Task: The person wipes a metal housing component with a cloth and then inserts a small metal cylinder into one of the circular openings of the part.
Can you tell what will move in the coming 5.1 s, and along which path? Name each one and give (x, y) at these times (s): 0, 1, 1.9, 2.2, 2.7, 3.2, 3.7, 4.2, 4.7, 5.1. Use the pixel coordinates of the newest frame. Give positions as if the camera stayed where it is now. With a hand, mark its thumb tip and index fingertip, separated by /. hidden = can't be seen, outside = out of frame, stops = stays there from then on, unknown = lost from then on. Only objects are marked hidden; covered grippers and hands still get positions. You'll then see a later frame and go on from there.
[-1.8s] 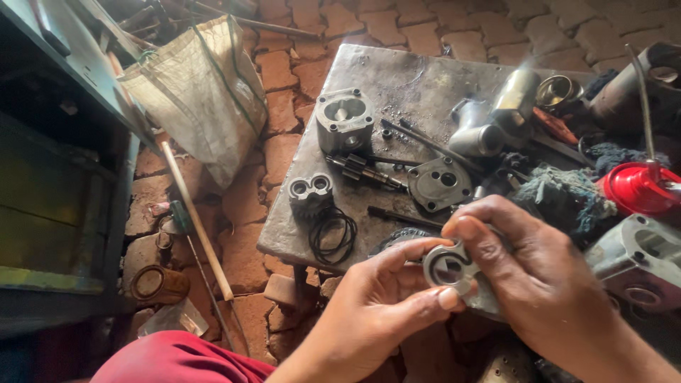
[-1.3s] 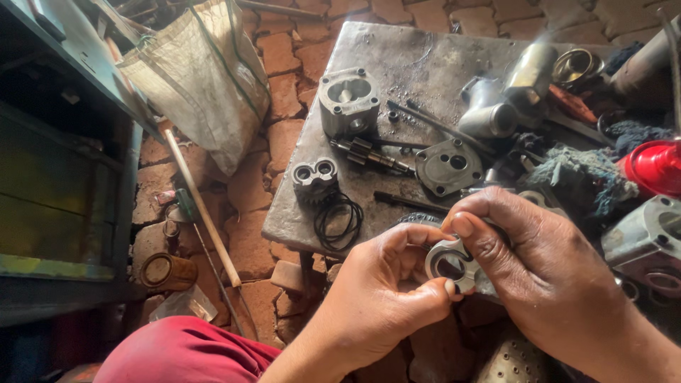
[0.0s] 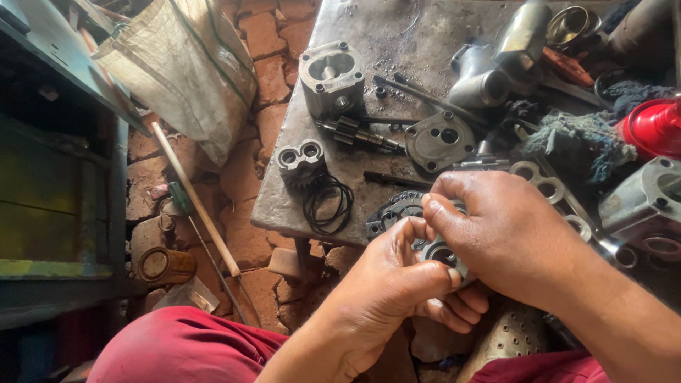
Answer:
figure-eight metal bushing block: (451, 243) (465, 229) (476, 225) (478, 226) (483, 228) (488, 218) (482, 219) (482, 239) (465, 241) (445, 219)
left hand: (453, 269)/(455, 243) (454, 254)/(440, 212) (444, 241)/(447, 228) (459, 262)/(451, 239) (462, 275)/(434, 217) (469, 283)/(433, 203) (449, 251)/(444, 196) (437, 235)/(446, 210) (458, 250)/(452, 229) (429, 231)/(421, 216)
right hand: (426, 201)/(437, 219) (445, 178)/(445, 204) (454, 181)/(450, 197) (462, 182)/(461, 197) (485, 177)/(486, 185) (496, 172)/(498, 179) (494, 177)/(504, 186) (482, 193)/(492, 196) (482, 212)/(475, 210) (467, 212)/(456, 195)

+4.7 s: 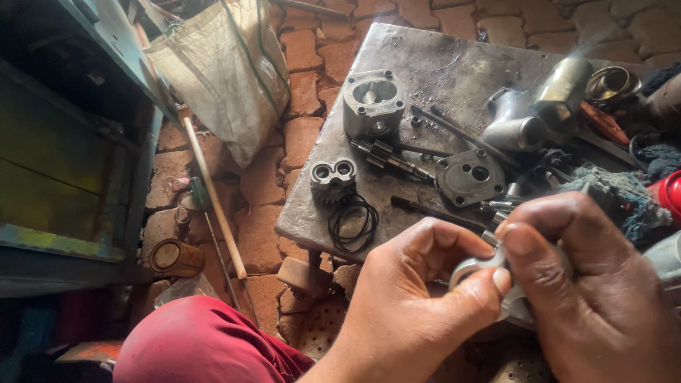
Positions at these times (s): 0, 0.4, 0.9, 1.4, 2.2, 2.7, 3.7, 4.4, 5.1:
figure-eight metal bushing block: (500, 270) (479, 247) (470, 224) (459, 213) (453, 214) (458, 213) (452, 219) (442, 210) (452, 252)
left hand: (495, 278)/(489, 257) (469, 256)/(460, 241) (453, 249)/(444, 223) (436, 239)/(429, 217) (447, 255)/(421, 215) (443, 257)/(429, 211) (444, 256)/(426, 213) (435, 254)/(419, 204) (481, 288)/(419, 207)
right hand: (518, 245)/(509, 242) (499, 243)/(486, 225) (476, 245)/(467, 219) (469, 264)/(457, 204) (477, 263)/(459, 206) (488, 261)/(475, 207) (483, 257)/(456, 209) (486, 253)/(458, 208) (523, 293)/(501, 241)

